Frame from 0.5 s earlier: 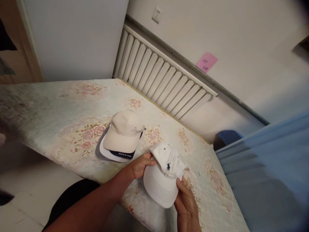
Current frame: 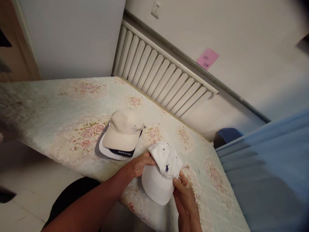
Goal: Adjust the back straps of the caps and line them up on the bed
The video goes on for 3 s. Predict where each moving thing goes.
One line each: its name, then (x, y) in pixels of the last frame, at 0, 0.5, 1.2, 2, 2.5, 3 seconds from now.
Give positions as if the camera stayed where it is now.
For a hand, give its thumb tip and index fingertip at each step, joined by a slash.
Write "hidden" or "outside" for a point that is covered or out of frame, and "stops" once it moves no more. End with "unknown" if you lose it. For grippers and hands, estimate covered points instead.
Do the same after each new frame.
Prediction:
white cap with navy logo: (162, 171) (162, 173) (161, 173) (161, 180) (165, 186) (165, 189)
left hand: (157, 166)/(162, 155) (157, 170)/(164, 157) (159, 165)/(164, 158) (159, 179)/(165, 170) stops

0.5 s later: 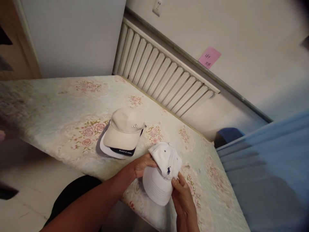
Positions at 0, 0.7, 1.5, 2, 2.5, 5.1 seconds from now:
white cap with navy logo: (162, 172) (161, 172) (162, 179) (165, 185) (165, 188) (164, 196)
left hand: (158, 169)/(164, 156) (160, 164)/(165, 157) (160, 178)/(166, 170) (160, 179)/(166, 171) (160, 179)/(167, 171) (157, 156)/(157, 154)

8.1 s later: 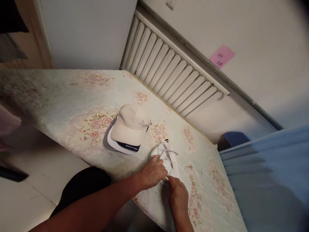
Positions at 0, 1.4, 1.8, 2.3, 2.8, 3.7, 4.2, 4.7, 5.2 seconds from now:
white cap with navy logo: (172, 167) (176, 175) (175, 178) (172, 180) (167, 181) (180, 178) (181, 178) (173, 178) (179, 180)
left hand: (166, 178)/(164, 180) (165, 181)/(162, 176) (166, 161)/(165, 154) (162, 166)/(162, 166) (161, 173)/(164, 173) (165, 169)/(170, 165) (165, 169)/(168, 168) (164, 168)/(166, 167) (159, 181)/(163, 171)
right hand: (172, 183)/(165, 179) (174, 191)/(170, 189) (173, 199)/(170, 193) (179, 184)/(177, 182) (172, 162)/(171, 163) (170, 167)/(172, 166) (168, 169)/(171, 168) (174, 170)/(175, 170) (172, 171)/(174, 168)

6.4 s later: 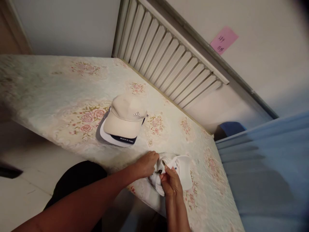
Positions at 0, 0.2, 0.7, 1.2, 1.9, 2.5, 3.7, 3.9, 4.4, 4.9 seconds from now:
white cap with navy logo: (175, 170) (174, 168) (177, 166) (169, 171) (163, 173) (163, 181) (161, 184) stops
left hand: (151, 167)/(158, 163) (153, 167)/(161, 161) (170, 176)/(172, 164) (165, 163)/(168, 159) (160, 154)/(160, 152) (158, 155)/(158, 153) (163, 160)/(162, 158) (162, 160)/(162, 159) stops
right hand: (164, 165)/(167, 163) (165, 163)/(168, 163) (166, 161)/(170, 162) (170, 161)/(173, 163) (172, 156)/(170, 159) (171, 161)/(171, 164) (167, 162)/(166, 164) (168, 162)/(166, 165) (166, 163)/(163, 164) (167, 162)/(161, 161)

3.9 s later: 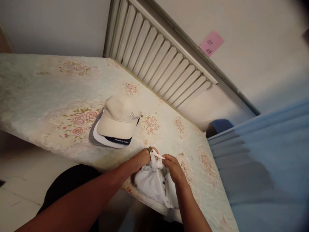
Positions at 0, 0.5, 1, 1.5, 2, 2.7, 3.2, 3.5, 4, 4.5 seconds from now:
left hand: (157, 159)/(157, 158) (157, 158)/(156, 158) (156, 159)/(155, 158) (157, 156)/(155, 157) (157, 157)/(157, 156) (154, 149)/(153, 152) (151, 151)/(155, 152) stops
right hand: (163, 160)/(161, 163) (161, 162)/(159, 163) (162, 161)/(156, 160) (162, 163)/(157, 160) (167, 162)/(161, 160) (166, 164)/(162, 162) (164, 160)/(164, 162) (162, 160)/(160, 158) stops

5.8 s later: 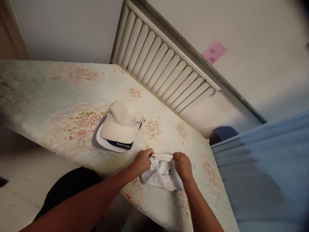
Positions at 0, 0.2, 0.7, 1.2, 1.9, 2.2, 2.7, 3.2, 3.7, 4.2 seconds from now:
left hand: (153, 157)/(154, 158) (151, 155)/(151, 156) (156, 162)/(160, 152) (159, 173)/(168, 158) (159, 172)/(166, 165) (159, 172)/(165, 165) (158, 172)/(166, 167) (157, 171)/(163, 166) (158, 167)/(162, 162) (155, 166)/(161, 161)
right hand: (175, 158)/(172, 157) (170, 154)/(168, 153) (159, 175)/(156, 177) (164, 187)/(163, 187) (168, 187)/(166, 184) (166, 183)/(165, 180) (165, 182)/(163, 176) (165, 181)/(165, 176) (170, 183)/(170, 173) (172, 186)/(172, 175)

